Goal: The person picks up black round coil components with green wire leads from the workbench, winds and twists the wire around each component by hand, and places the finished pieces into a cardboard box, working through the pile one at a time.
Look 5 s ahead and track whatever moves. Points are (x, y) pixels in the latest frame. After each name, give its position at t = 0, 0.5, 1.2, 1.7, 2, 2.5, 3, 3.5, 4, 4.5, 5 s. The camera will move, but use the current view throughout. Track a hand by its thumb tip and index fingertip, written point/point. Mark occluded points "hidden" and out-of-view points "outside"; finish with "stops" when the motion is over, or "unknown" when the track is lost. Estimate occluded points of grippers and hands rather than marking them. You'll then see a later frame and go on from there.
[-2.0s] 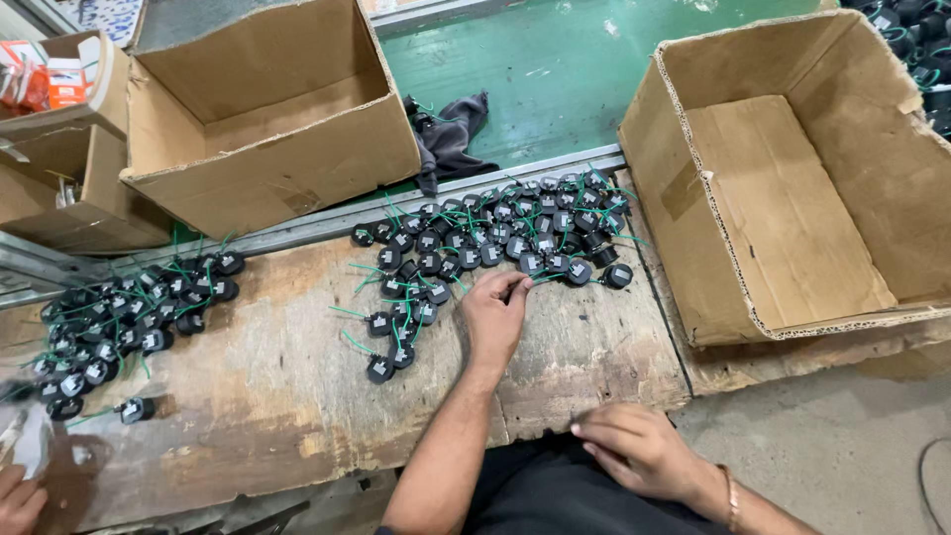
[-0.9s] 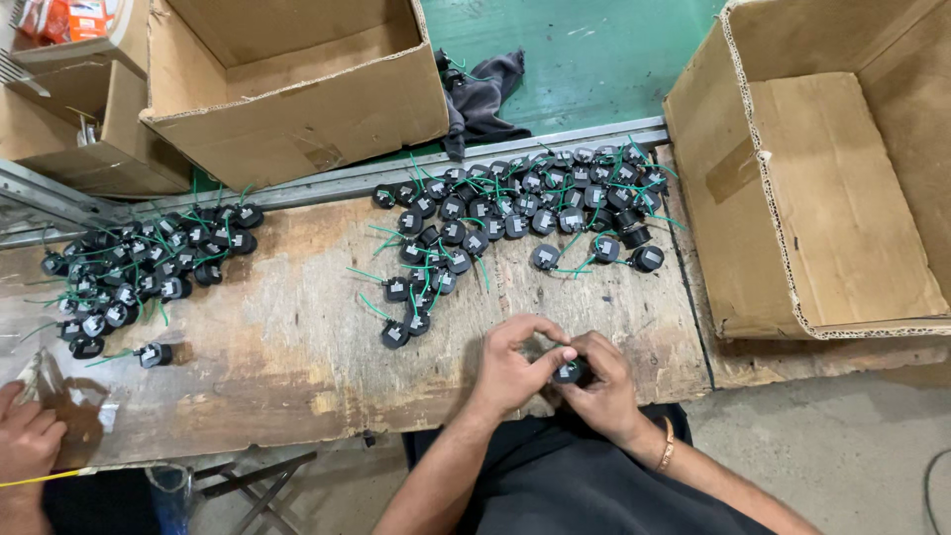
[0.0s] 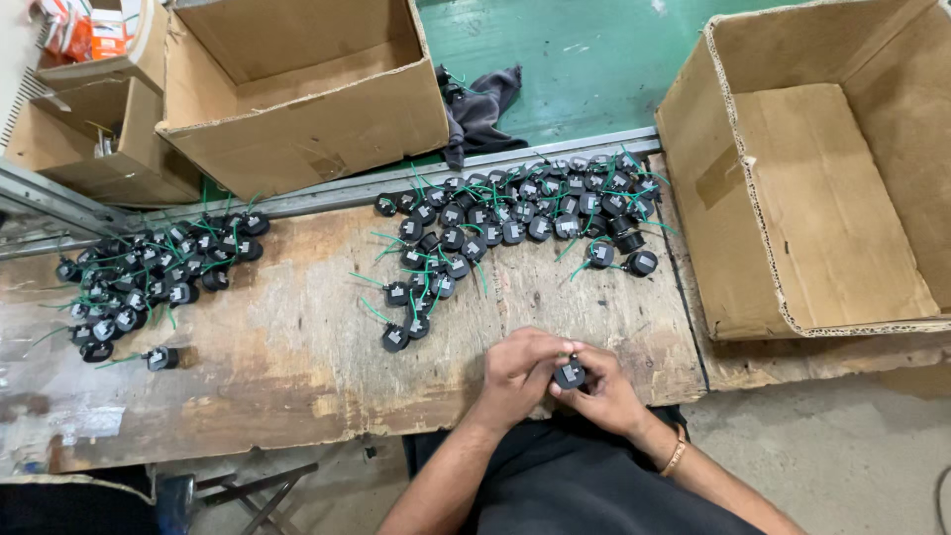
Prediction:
black coil with green wire: (569, 374) (602, 377) hidden hidden hidden hidden hidden hidden hidden hidden hidden
black coil with green wire: (600, 254) (600, 254) (585, 367) (579, 395) (607, 374) (594, 389) (637, 388) (643, 383) (640, 383) (613, 398) (602, 417)
black coil with green wire: hidden hidden (555, 287) (555, 287) (555, 287) (555, 287) (544, 307) (535, 326) (558, 356) (584, 390) (569, 402)
left hand: (560, 350)/(570, 344) (560, 327)/(552, 317) (575, 327)/(581, 318) (592, 376)/(569, 370) (591, 362)/(600, 350) (610, 370)/(587, 355) (564, 300)/(566, 288) (546, 367)/(573, 347) (508, 349)/(510, 338) (552, 376)/(570, 360) (571, 390)/(547, 384)
right hand: (547, 383)/(549, 361) (572, 381)/(584, 363) (564, 383)/(570, 321) (566, 404)/(570, 383) (588, 386)/(589, 361) (578, 396)/(584, 371) (593, 390)/(615, 376) (618, 376)/(598, 341) (615, 375)/(597, 339) (574, 407)/(568, 372) (572, 414)/(577, 379)

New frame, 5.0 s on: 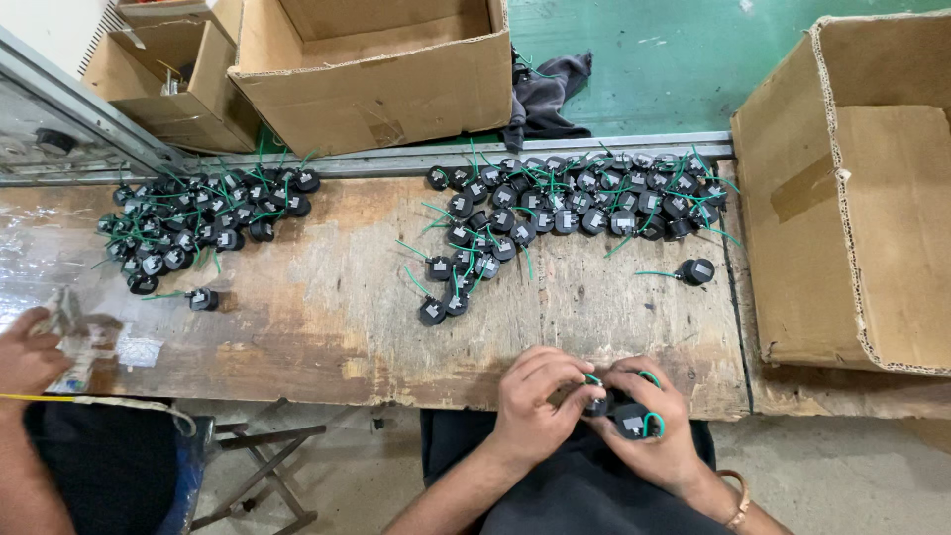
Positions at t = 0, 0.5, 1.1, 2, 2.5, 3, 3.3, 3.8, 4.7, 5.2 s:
black coil with green wire: (632, 422) outside hidden hidden hidden hidden hidden hidden hidden hidden
black coil with green wire: (431, 311) (435, 311) (582, 402) (607, 403) hidden hidden hidden hidden hidden hidden
black coil with green wire: (455, 303) (455, 303) (455, 303) (451, 299) (584, 403) (581, 404) (606, 394) (619, 384) hidden hidden
black coil with green wire: (438, 269) (438, 269) (438, 269) (438, 269) (438, 269) (438, 269) (438, 268) (481, 311) (580, 410) (610, 420)
left hand: (599, 391)/(575, 382) (443, 317)/(408, 294) (575, 383)/(571, 376) (486, 305)/(479, 299) (574, 375)/(580, 369) (563, 381)/(535, 373) (428, 258)/(389, 240) (448, 287)/(455, 272) (587, 394)/(562, 385) (451, 287)/(457, 263)
right hand: (594, 416)/(605, 380) (869, 265)/(898, 242) (567, 420)/(563, 372) (585, 410)/(586, 378) (568, 423)/(562, 395) (567, 421)/(567, 388) (590, 410)/(588, 353) (595, 391)/(587, 372) (563, 432)/(571, 389) (566, 436)/(590, 420)

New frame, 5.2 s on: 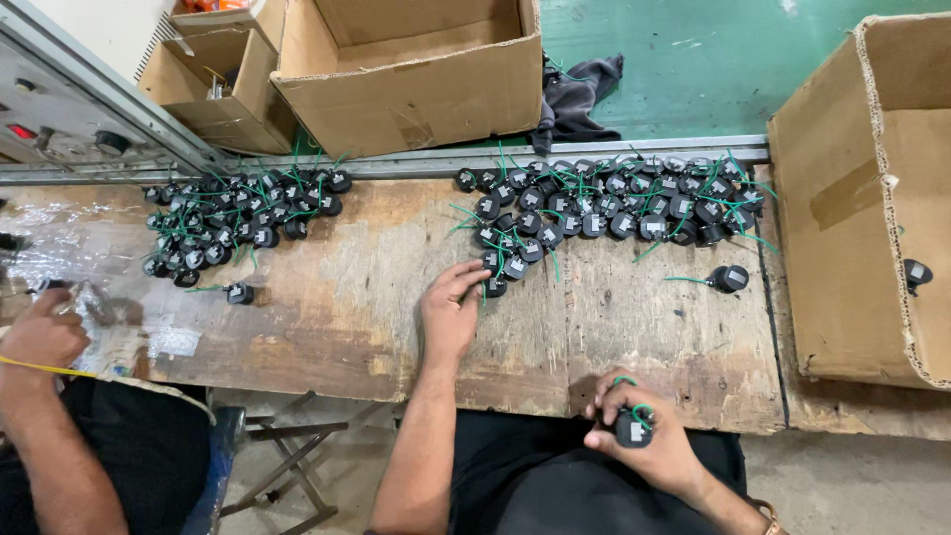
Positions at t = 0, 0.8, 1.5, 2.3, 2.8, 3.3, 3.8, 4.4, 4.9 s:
black coil with green wire: (635, 428) (648, 412) (671, 415) (670, 410) (671, 402) (674, 399) (653, 404) (661, 415) (678, 406)
black coil with green wire: (495, 285) (613, 392) (643, 392) (645, 384) (649, 378) (653, 373) (630, 379) (637, 390) (656, 379)
black coil with green wire: hidden (492, 285) (496, 293) (486, 301) (484, 308) (480, 308) (597, 396) (599, 410) (615, 397)
left hand: (475, 289)/(482, 266) (584, 380)/(592, 369) (499, 291)/(467, 253) (489, 316)/(484, 291) (480, 302)/(465, 287) (465, 327)/(463, 313) (585, 369)/(576, 343) (600, 393)/(576, 379) (486, 275)/(476, 252)
right hand: (589, 443)/(613, 428) (606, 417)/(611, 376) (635, 416)/(632, 373) (635, 406)/(633, 367) (639, 395)/(634, 359) (648, 395)/(646, 355) (618, 405)/(612, 361) (619, 410)/(625, 360) (636, 404)/(639, 358)

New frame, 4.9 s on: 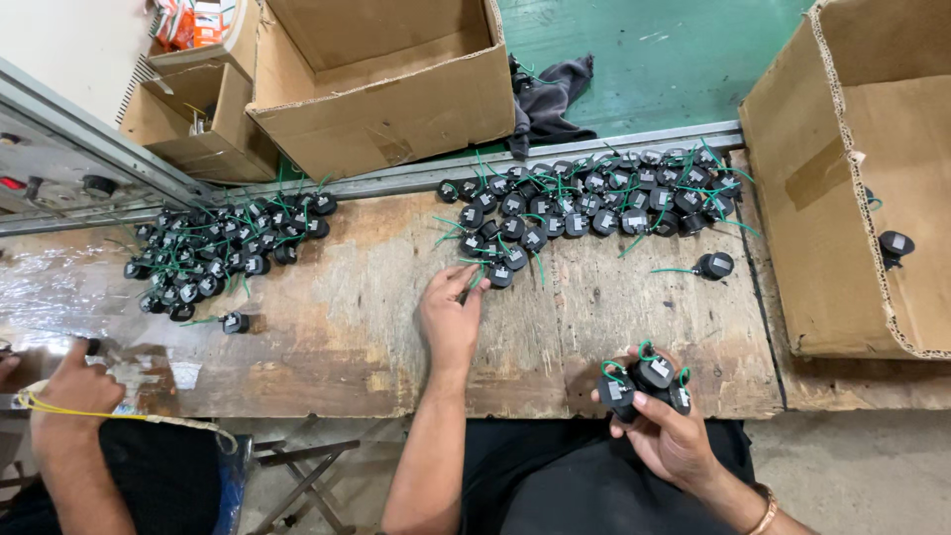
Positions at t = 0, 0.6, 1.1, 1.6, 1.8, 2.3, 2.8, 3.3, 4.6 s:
black coil with green wire: (679, 397) (659, 392) (664, 419) hidden hidden hidden hidden hidden hidden
black coil with green wire: (617, 392) (610, 367) (614, 371) hidden hidden hidden hidden hidden hidden
black coil with green wire: (501, 275) (597, 394) (618, 399) outside (945, 284) hidden hidden hidden hidden
black coil with green wire: (514, 257) (514, 257) (514, 257) (514, 257) (492, 287) (561, 386) (611, 400) (608, 427) hidden
black coil with green wire: hidden (469, 246) (469, 246) (469, 246) (469, 246) (469, 246) (469, 246) (466, 246) (611, 407)
left hand: (479, 282)/(467, 261) (592, 355)/(587, 346) (610, 388)/(578, 387) (470, 309)/(452, 288) (483, 277)/(475, 267) (545, 347)/(541, 335) (611, 406)/(596, 393) (481, 251)/(467, 234) (610, 392)/(588, 381)
right hand: (639, 398)/(637, 352) (620, 395)/(626, 343) (612, 407)/(636, 367) (912, 253)/(935, 189) (899, 296)/(874, 239) (770, 375)/(795, 321) (607, 420)/(609, 395) (604, 434)/(599, 404) (601, 420)/(603, 390)

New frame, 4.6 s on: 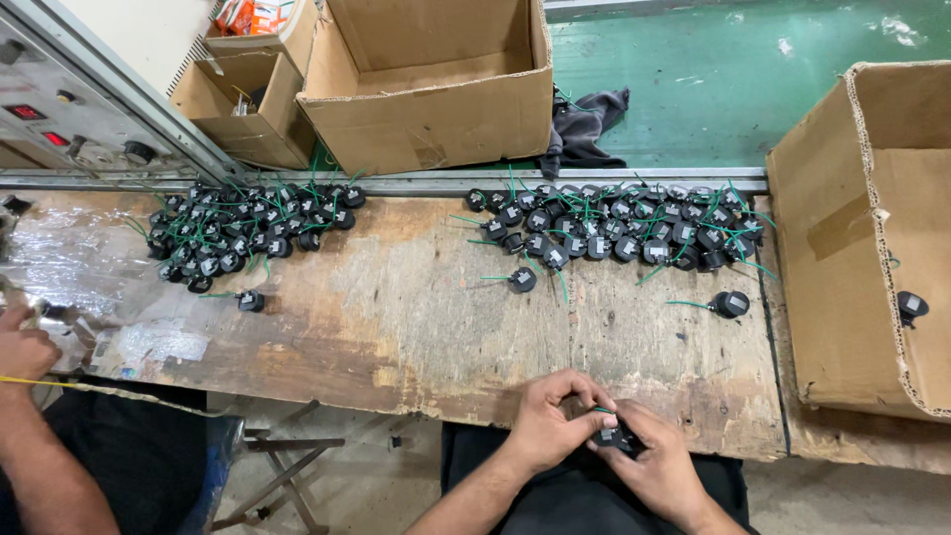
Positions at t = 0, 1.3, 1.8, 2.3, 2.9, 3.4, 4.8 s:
black coil with green wire: (611, 432) (640, 425) hidden hidden hidden hidden hidden
black coil with green wire: (522, 279) hidden (643, 419) (633, 456) (706, 467) (681, 492) (674, 482)
pile of black coils: (245, 227) (245, 227) (245, 227) (245, 227) (245, 227) (244, 226) (442, 258)
left hand: (610, 418)/(589, 405) (614, 408)/(617, 397) (642, 408)/(620, 407) (645, 447)/(632, 433) (262, 211)/(221, 200) (246, 199)/(183, 196) (470, 263)/(430, 220)
right hand: (596, 447)/(601, 416) (612, 431)/(617, 410) (638, 432)/(644, 393) (629, 458)/(634, 421) (669, 484)/(685, 464) (640, 511)/(671, 508) (645, 497)/(665, 494)

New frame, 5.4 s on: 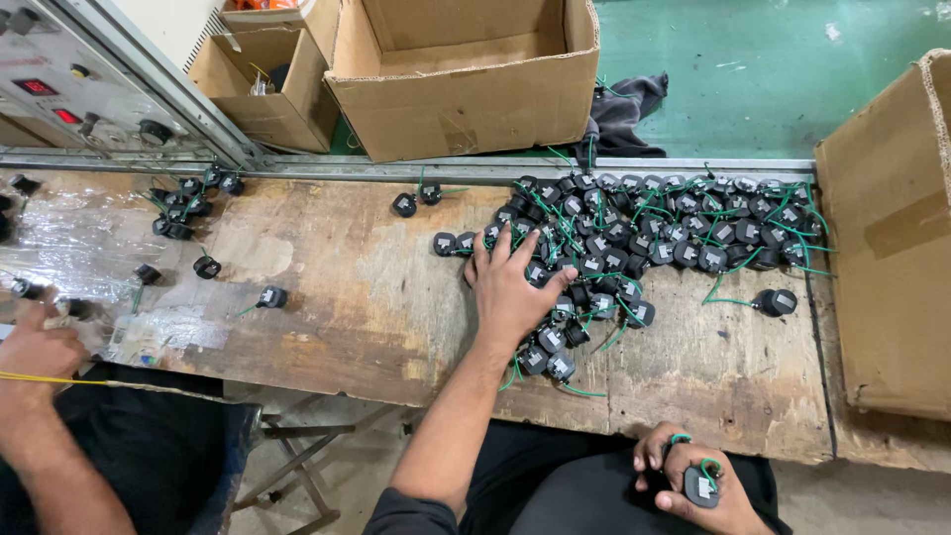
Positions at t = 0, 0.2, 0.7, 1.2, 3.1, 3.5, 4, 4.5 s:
black coil with green wire: (701, 487) (712, 491) (707, 480) (718, 470) outside outside outside outside
black coil with green wire: (533, 358) (530, 359) (530, 359) (530, 359) (530, 359) (475, 361) (623, 449) (624, 464)
left hand: (574, 274)/(534, 233) (488, 227)/(459, 203) (508, 219)/(492, 187) (252, 282)/(204, 287) (482, 390)/(482, 368) (459, 355)/(459, 346) (612, 424)/(619, 415) (587, 437)/(553, 414)
right hand: (659, 500)/(681, 493) (669, 503)/(692, 499) (658, 490)/(681, 482) (676, 483)/(696, 476) (939, 318)/outside (895, 399)/(922, 381) (605, 473)/(597, 436) (604, 481)/(608, 453)

